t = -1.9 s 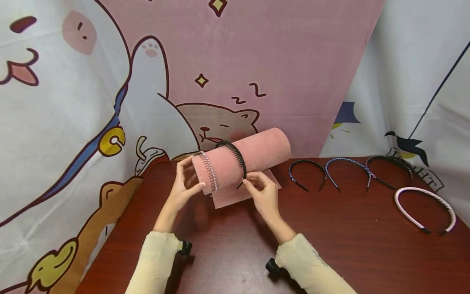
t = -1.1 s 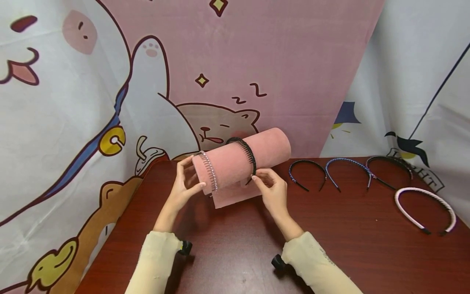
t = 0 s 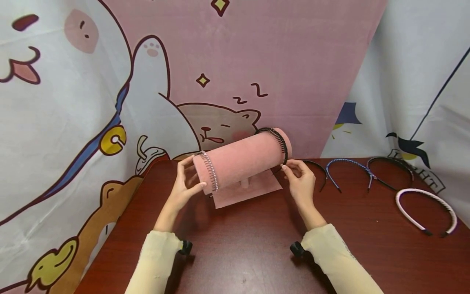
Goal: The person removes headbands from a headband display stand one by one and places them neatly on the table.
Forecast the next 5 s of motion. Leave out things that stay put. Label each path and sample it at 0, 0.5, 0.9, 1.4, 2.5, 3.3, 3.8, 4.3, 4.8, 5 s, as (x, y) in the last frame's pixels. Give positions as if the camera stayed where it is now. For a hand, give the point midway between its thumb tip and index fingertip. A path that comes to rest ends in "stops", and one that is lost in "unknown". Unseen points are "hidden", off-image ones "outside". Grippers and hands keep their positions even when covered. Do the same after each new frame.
black toothed headband: (279, 137) (291, 133) (310, 128) (337, 140) (360, 154) (360, 168) (358, 178) (357, 181) (360, 185) (361, 185)
right hand: (290, 164) (302, 160) (313, 158) (335, 161) (350, 177) (353, 190) (352, 199) (349, 203) (350, 208) (351, 211)

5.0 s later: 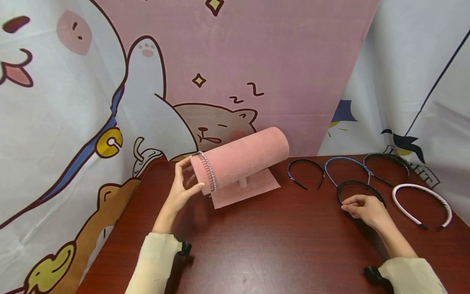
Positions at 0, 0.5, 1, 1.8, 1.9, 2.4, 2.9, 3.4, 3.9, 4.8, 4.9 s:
black toothed headband: (358, 182) (360, 183) (364, 187) (366, 194) (364, 192) (362, 186) stops
right hand: (349, 208) (356, 208) (365, 212) (365, 219) (363, 217) (361, 212) (361, 207) (343, 195) (312, 188) (245, 190) (237, 189)

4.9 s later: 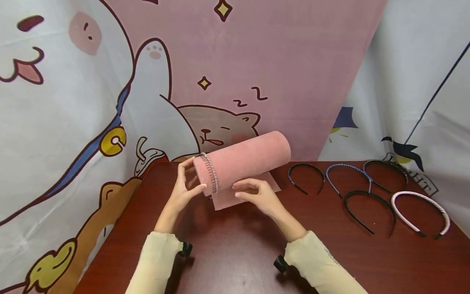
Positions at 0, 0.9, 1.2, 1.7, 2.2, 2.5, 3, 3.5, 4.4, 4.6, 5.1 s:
thin pink twisted headband: (211, 168) (211, 166) (215, 162) (231, 145) (245, 139) (245, 136) (246, 131) (291, 103) (330, 119) (336, 126) (330, 146)
right hand: (239, 191) (221, 190) (224, 185) (244, 174) (265, 171) (270, 167) (270, 163) (308, 144) (354, 156) (359, 161) (353, 174)

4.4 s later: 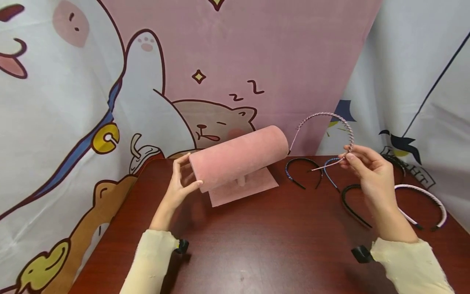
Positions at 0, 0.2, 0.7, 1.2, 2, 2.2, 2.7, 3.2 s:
thin pink twisted headband: (328, 114) (334, 120) (328, 141) (334, 156) (324, 176) (321, 178) (315, 185) (321, 190)
right hand: (353, 151) (357, 155) (351, 169) (344, 179) (321, 191) (316, 192) (304, 201) (306, 206)

